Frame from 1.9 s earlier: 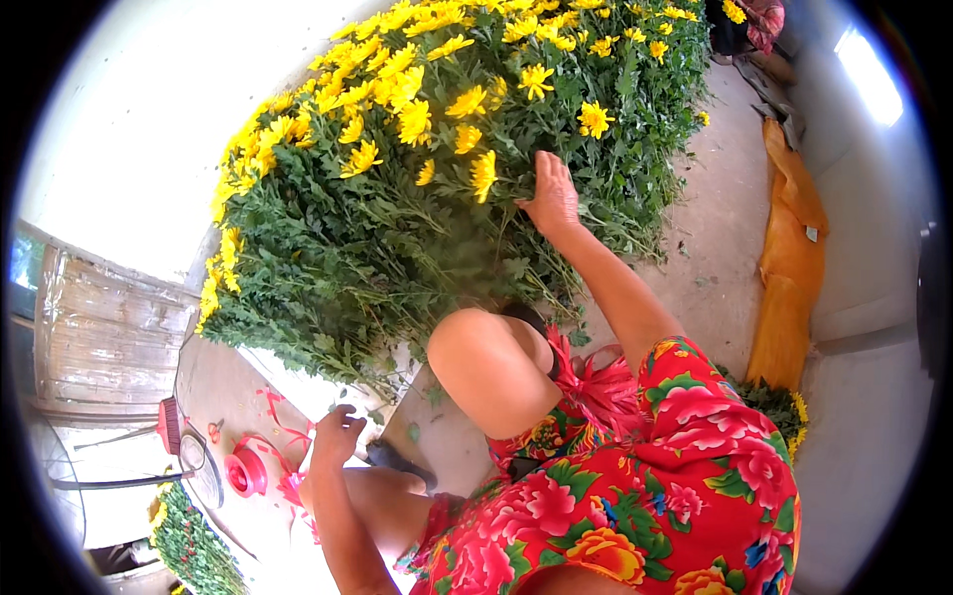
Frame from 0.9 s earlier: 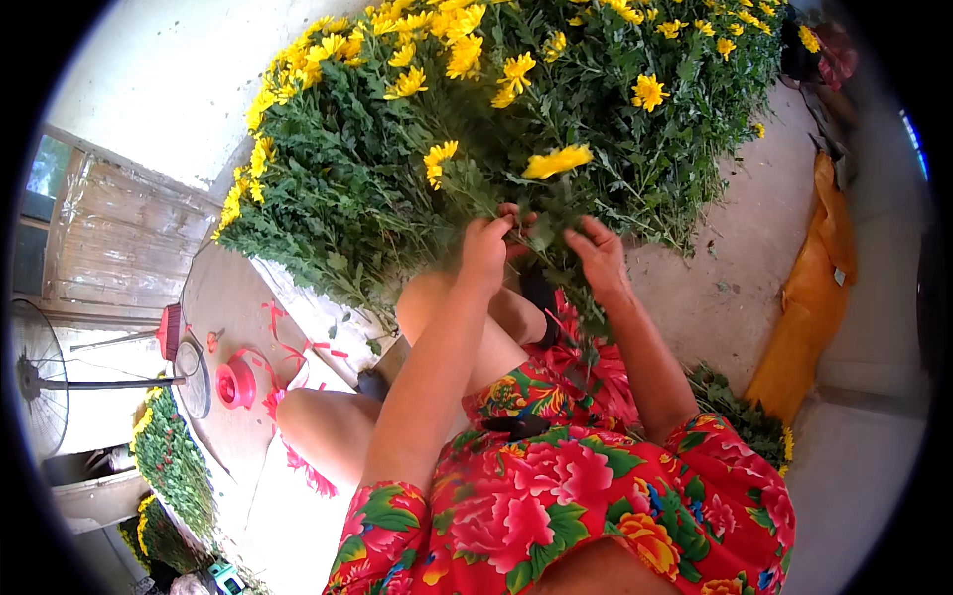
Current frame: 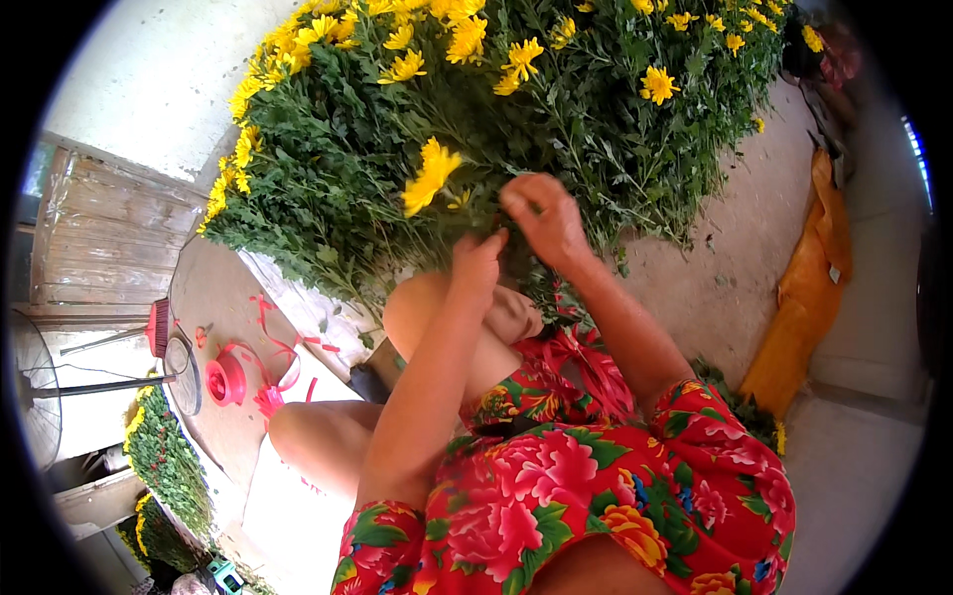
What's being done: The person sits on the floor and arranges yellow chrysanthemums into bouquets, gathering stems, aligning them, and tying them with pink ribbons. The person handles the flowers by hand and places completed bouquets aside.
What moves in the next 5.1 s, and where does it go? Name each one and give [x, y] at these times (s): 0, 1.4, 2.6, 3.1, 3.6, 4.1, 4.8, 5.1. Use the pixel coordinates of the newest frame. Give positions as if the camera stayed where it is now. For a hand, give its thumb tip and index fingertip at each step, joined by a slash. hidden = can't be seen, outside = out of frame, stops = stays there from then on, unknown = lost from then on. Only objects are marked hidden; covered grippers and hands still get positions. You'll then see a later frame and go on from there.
bunch of yellow chrysanthemums: [474, 216] [438, 232] [468, 207] [459, 201] [487, 194] [486, 200] [488, 196] [482, 201]
left hand: [502, 231]/[503, 222] [456, 229]/[464, 229] [471, 203]/[479, 199] [479, 202]/[488, 189] [498, 205]/[510, 196] [492, 206]/[508, 202] [512, 208]/[512, 193] [503, 219]/[511, 208]
right hand: [515, 197]/[521, 185] [560, 256]/[558, 237] [557, 275]/[548, 247] [596, 192]/[599, 175] [551, 265]/[542, 238] [687, 123]/[692, 106] [541, 176]/[540, 151] [518, 194]/[516, 171]

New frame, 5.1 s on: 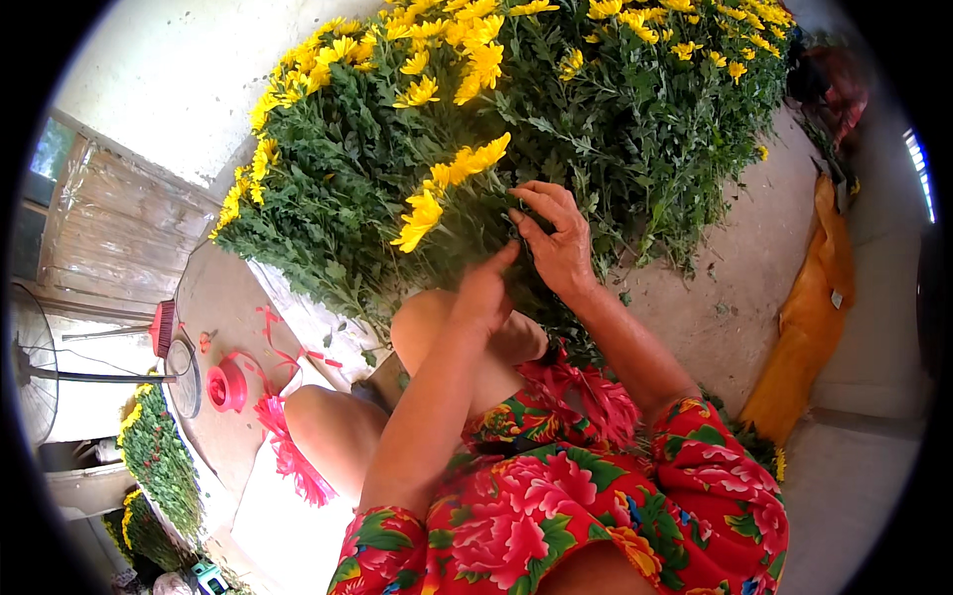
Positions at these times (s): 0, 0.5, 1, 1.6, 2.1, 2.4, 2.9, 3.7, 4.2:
bunch of yellow chrysanthemums: [484, 223] [454, 231] [463, 229] [455, 232] [476, 234] [479, 224] [463, 247] [438, 318] [467, 272]
left hand: [505, 242]/[514, 233] [473, 234]/[493, 224] [468, 237]/[491, 226] [455, 221]/[496, 211] [489, 232]/[507, 224] [489, 224]/[509, 219] [478, 220]/[503, 214] [450, 329]/[468, 303] [481, 271]/[494, 251]
right hand: [518, 216]/[516, 193] [574, 147]/[578, 133] [556, 151]/[559, 144] [576, 264]/[554, 233] [575, 225]/[565, 209] [634, 114]/[645, 119] [629, 217]/[617, 184] [509, 306]/[516, 291] [596, 282]/[597, 251]

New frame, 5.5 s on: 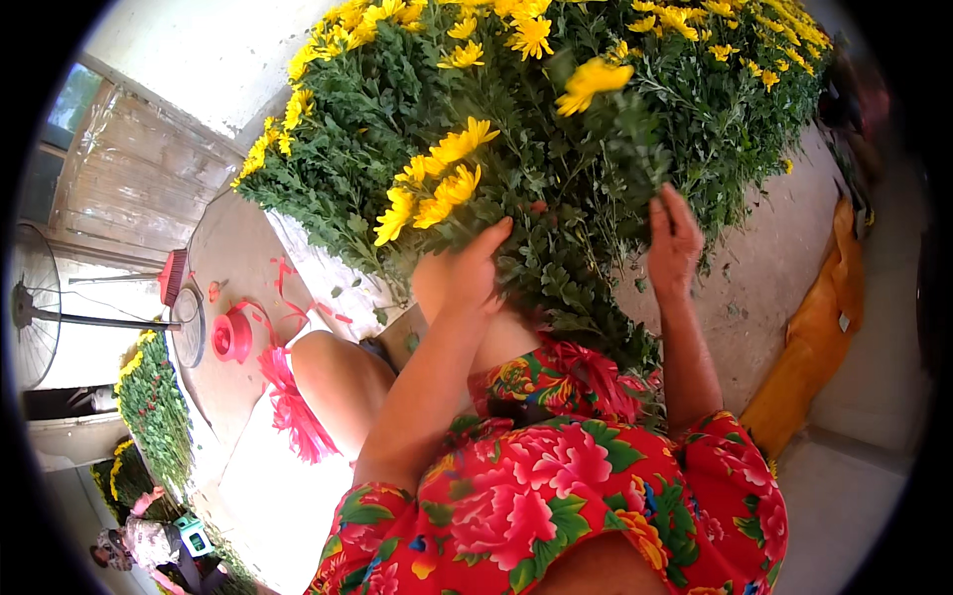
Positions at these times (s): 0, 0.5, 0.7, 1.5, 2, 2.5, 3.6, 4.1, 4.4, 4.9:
bunch of yellow chrysanthemums: [488, 223] [491, 222] [503, 216] [489, 218] [502, 212] [499, 208] [511, 219] [500, 227] [484, 225] [473, 214]
left hand: [508, 223]/[527, 202] [506, 217]/[521, 205] [510, 218]/[525, 205] [496, 203]/[521, 197] [503, 203]/[519, 195] [500, 218]/[508, 210] [533, 237]/[527, 237] [513, 241]/[500, 215] [500, 236]/[490, 219] [485, 213]/[480, 204]
right hand: [655, 203]/[656, 186] [615, 224]/[605, 214] [589, 240]/[583, 219] [675, 201]/[687, 174] [610, 244]/[601, 212] [575, 251]/[567, 220] [651, 189]/[652, 182] [619, 128]/[625, 111] [544, 166]/[551, 146] [567, 147]/[574, 138]

